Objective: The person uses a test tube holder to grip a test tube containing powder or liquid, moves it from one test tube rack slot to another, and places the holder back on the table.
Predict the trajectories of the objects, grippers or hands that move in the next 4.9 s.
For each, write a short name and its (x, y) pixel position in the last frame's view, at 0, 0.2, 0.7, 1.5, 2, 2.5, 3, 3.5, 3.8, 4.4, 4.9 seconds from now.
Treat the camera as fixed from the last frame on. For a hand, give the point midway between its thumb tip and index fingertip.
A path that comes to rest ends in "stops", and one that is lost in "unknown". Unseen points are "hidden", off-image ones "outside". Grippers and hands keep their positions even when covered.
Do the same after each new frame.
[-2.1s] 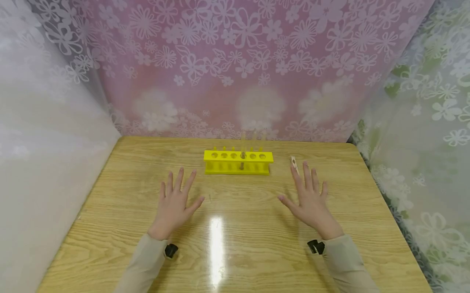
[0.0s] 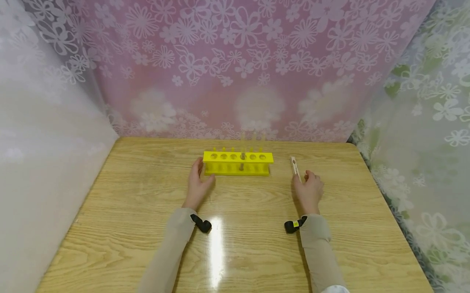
wooden test tube holder: (297, 173) (297, 173) (297, 173) (298, 172) (296, 171) (298, 170) (300, 167) (303, 163) (302, 158) (300, 154) (293, 150)
right hand: (305, 173) (305, 172) (303, 173) (302, 173) (303, 174) (304, 173) (307, 171) (308, 167) (308, 162) (304, 158) (298, 155)

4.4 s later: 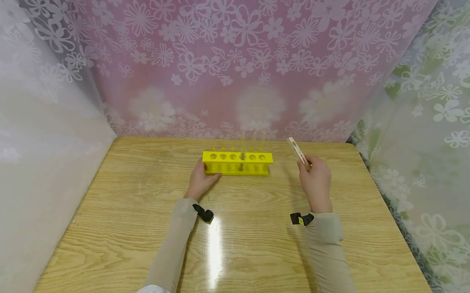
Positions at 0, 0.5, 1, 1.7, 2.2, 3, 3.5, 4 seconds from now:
wooden test tube holder: (301, 155) (294, 151) (285, 150) (274, 149) (266, 148) (258, 151) (254, 151) (254, 151)
right hand: (304, 159) (298, 156) (290, 155) (278, 154) (272, 154) (265, 156) stops

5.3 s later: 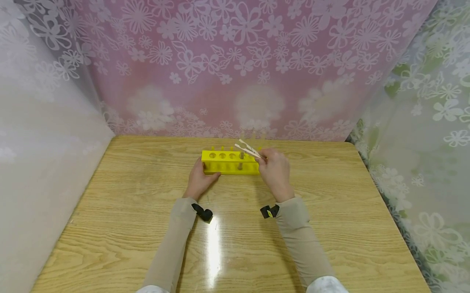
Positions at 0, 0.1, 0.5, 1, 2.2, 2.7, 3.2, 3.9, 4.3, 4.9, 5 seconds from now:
glass test tube with dark powder: (242, 151) (242, 151) (242, 151) (242, 151) (241, 151) (242, 151) (242, 149) (243, 146) (244, 145) (247, 141) (247, 140)

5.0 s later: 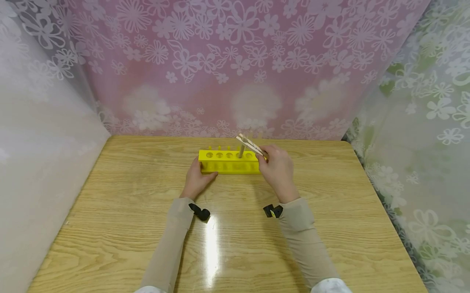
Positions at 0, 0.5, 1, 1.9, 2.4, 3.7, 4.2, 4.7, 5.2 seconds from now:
wooden test tube holder: (253, 146) (255, 144) (261, 142) (263, 147) (261, 152) (258, 157) (257, 157) (258, 156) (259, 154)
glass test tube with dark powder: (244, 139) (245, 137) (252, 135) (254, 141) (252, 146) (249, 150) stops
right hand: (262, 151) (263, 149) (270, 148) (271, 152) (269, 156) stops

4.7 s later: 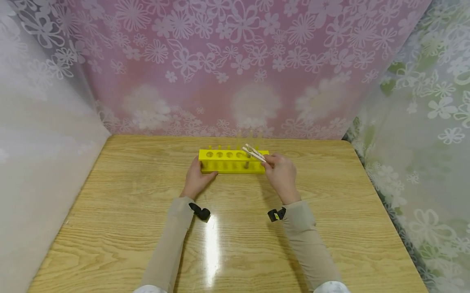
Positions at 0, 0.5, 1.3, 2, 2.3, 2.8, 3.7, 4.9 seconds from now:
wooden test tube holder: (258, 155) (259, 154) (260, 152) (263, 147) (265, 144) (274, 144) (287, 149) (292, 165)
right hand: (267, 159) (268, 157) (270, 155) (270, 151) (273, 150) (279, 149) (291, 152) (295, 166)

